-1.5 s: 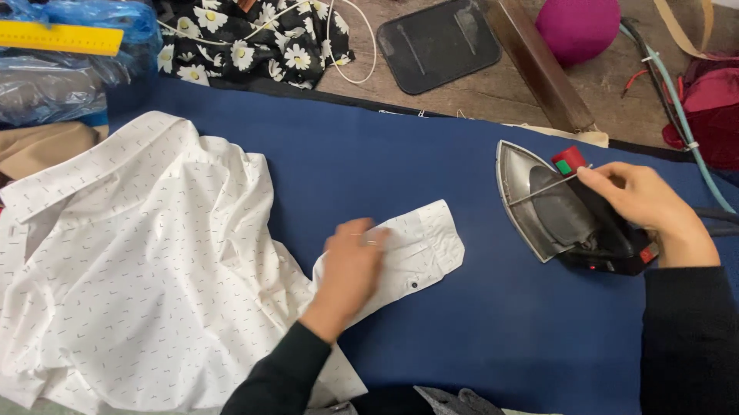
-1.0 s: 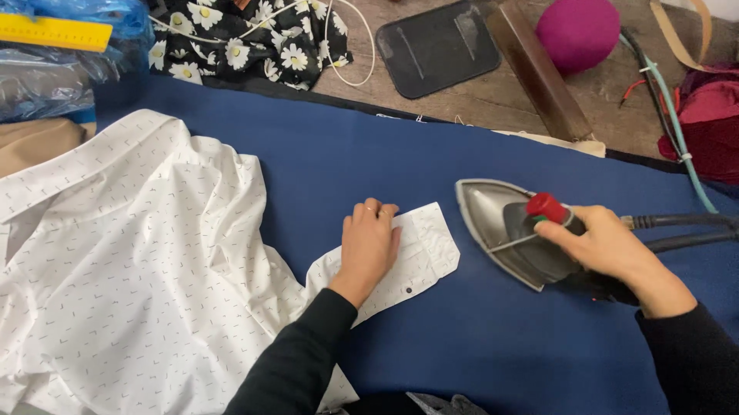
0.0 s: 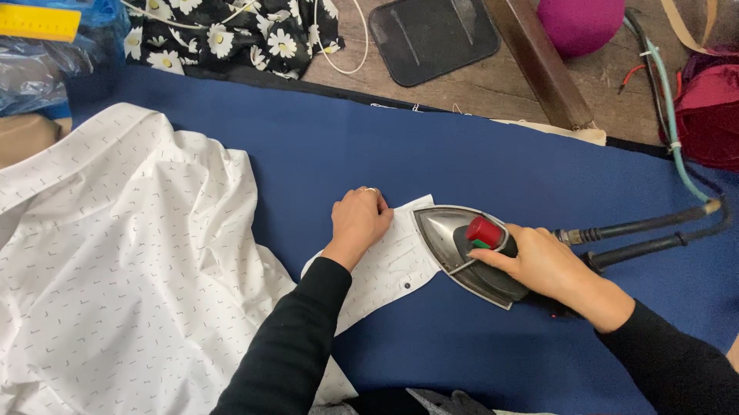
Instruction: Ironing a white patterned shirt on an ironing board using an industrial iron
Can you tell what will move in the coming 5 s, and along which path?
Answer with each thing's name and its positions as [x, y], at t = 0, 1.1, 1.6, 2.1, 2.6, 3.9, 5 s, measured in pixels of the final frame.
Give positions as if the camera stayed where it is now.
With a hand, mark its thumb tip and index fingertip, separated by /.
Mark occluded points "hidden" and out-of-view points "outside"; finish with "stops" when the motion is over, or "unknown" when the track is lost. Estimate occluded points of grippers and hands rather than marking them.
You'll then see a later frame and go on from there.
industrial steam iron: [487, 256] [486, 281] [557, 221] [566, 221] stops
white patterned shirt: [150, 265] [150, 265] [150, 265] [158, 271] [178, 272] [190, 265] [191, 257]
left hand: [384, 211]/[382, 215] [403, 195]/[394, 198] [338, 249]/[326, 242] [321, 277]/[313, 271] [318, 294]/[308, 274] [412, 239]/[413, 241] [442, 243]/[433, 222]
right hand: [473, 254]/[497, 244] [471, 266]/[497, 271] [550, 177]/[599, 166] [436, 209]/[440, 203] [477, 238]/[486, 239] [436, 306]/[441, 302] [453, 284]/[468, 276]

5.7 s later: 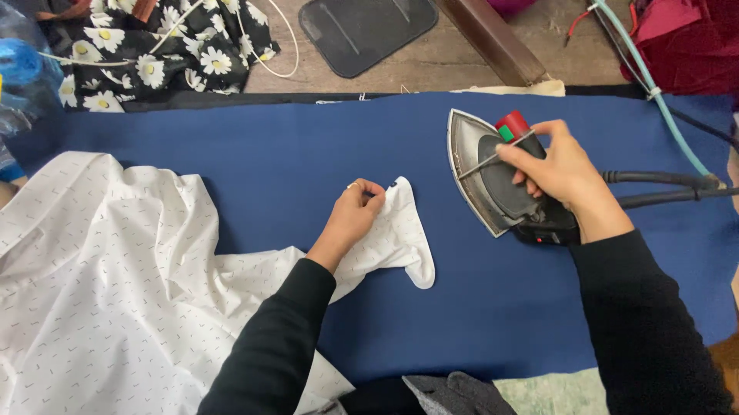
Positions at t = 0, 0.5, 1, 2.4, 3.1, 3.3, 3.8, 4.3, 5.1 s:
industrial steam iron: [516, 181] [491, 242] [486, 246] [471, 234] [528, 138] [534, 149] stops
white patterned shirt: [139, 288] [144, 286] [151, 277] [110, 333] [79, 356] [79, 356] [93, 345] [135, 332] [232, 283]
left hand: [382, 199]/[381, 198] [384, 201]/[381, 194] [382, 203]/[386, 197] [365, 205]/[360, 212] [168, 308]/[171, 305] [116, 288]/[121, 287] [122, 224]/[124, 216] [188, 185]/[190, 176] [216, 183]/[217, 180]
right hand: [497, 149]/[534, 136] [478, 247]/[502, 242] [462, 266]/[489, 240] [440, 227]/[475, 217] [508, 96]/[540, 78] [427, 198]/[438, 194] [476, 216]/[477, 214] [664, 247]/[642, 244] [601, 267]/[610, 243]

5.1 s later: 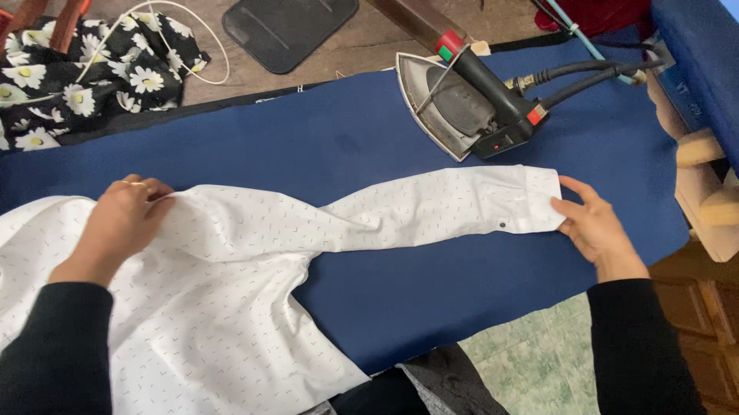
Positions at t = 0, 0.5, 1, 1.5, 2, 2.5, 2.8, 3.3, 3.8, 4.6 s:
white patterned shirt: [202, 288] [210, 280] [190, 300] [199, 303] [225, 289] [212, 280] [212, 280] [211, 285] [215, 285] [224, 282]
left hand: [169, 200]/[171, 198] [164, 190]/[141, 161] [272, 305]/[273, 262] [284, 340]/[269, 312] [213, 202]/[206, 173] [324, 214]/[329, 203] [380, 262]/[357, 213] [349, 299]/[360, 282] [320, 283]/[324, 278] [313, 281]/[316, 271]
right hand: [553, 203]/[557, 180] [576, 173]/[562, 173] [549, 207]/[557, 206] [564, 255]/[558, 247] [536, 203]/[530, 187] [508, 193]/[502, 182] [442, 251]/[446, 215] [459, 277]/[451, 272] [478, 274]/[474, 271] [550, 243]/[539, 244]

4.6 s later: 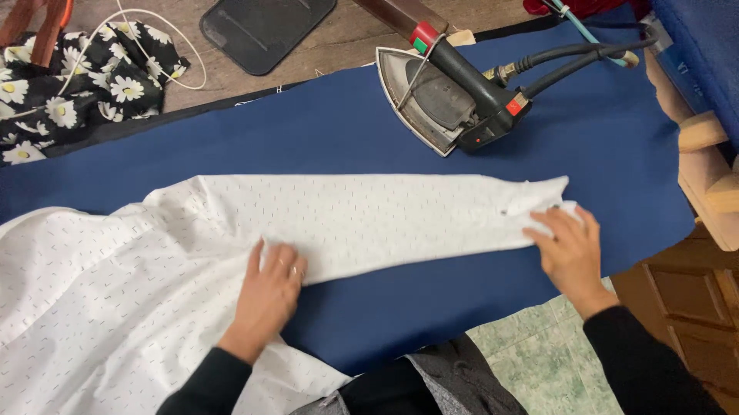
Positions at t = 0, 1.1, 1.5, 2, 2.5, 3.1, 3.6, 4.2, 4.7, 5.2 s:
industrial steam iron: [447, 98] [447, 98] [447, 98] [447, 98] [433, 124] [441, 225] [411, 215] [279, 205] [273, 221] [342, 236]
white patterned shirt: [194, 282] [182, 285] [172, 291] stops
left hand: [296, 278]/[299, 268] [194, 202]/[165, 172] [352, 237]/[345, 193] [341, 251]/[307, 206] [255, 237]/[232, 205] [329, 233]/[319, 198] [261, 211]/[236, 184] [154, 219]/[143, 219] [187, 215]/[182, 212] [189, 210]/[191, 205]
right hand: [537, 233]/[526, 234] [450, 230]/[462, 194] [413, 231]/[424, 192] [457, 101]/[484, 51] [406, 99]/[444, 120] [417, 232]/[449, 229] [382, 220]/[421, 224] [221, 204]/[276, 205] [225, 223]/[277, 217] [320, 277]/[352, 242]

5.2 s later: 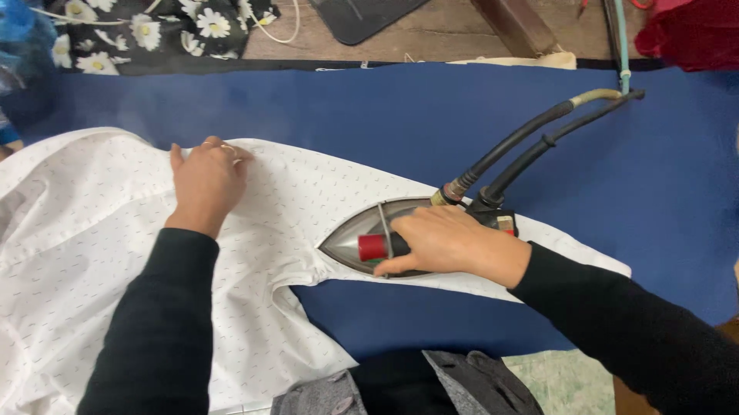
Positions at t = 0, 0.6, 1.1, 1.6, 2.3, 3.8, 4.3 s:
industrial steam iron: [404, 240] [517, 258] [473, 245] [335, 203] [511, 105] [533, 123] [533, 123]
white patterned shirt: [225, 248] [225, 248] [225, 248] [225, 248] [225, 248] [55, 234] [214, 217]
left hand: [244, 167]/[246, 162] [241, 162]/[245, 160] [236, 167]/[232, 158] [225, 158]/[222, 147] [224, 157]/[222, 138] unknown
right hand: [378, 278]/[412, 247] [502, 291]/[532, 268] [451, 267]/[484, 256] [293, 210]/[336, 201] [496, 62]/[529, 87] [632, 132]/[649, 133] [598, 263]/[596, 248]

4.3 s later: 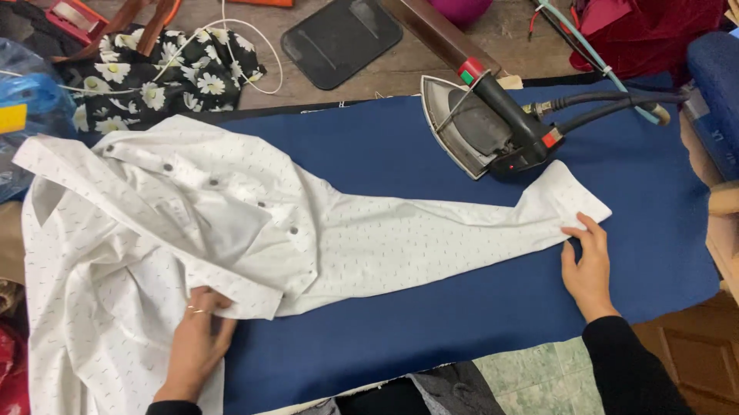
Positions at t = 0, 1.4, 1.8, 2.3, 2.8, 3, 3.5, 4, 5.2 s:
industrial steam iron: [485, 127] [485, 127] [485, 127] [485, 127] [485, 127] [485, 127] [485, 127] [485, 127] [490, 240]
left hand: [233, 315]/[226, 308] [153, 295]/[148, 286] [278, 261]/[285, 240] [422, 259]/[420, 222] [393, 258]/[383, 224] [412, 243]/[397, 209] [421, 257]/[402, 219] [387, 268]/[360, 227] [364, 263]/[351, 236]
right hand: [569, 244]/[564, 230] [587, 201]/[585, 195] [580, 206]/[576, 192] [468, 228]/[463, 210] [467, 242]/[474, 213] [437, 240]/[438, 212] [464, 245]/[472, 214] [544, 210]/[548, 190] [484, 238]/[484, 234]

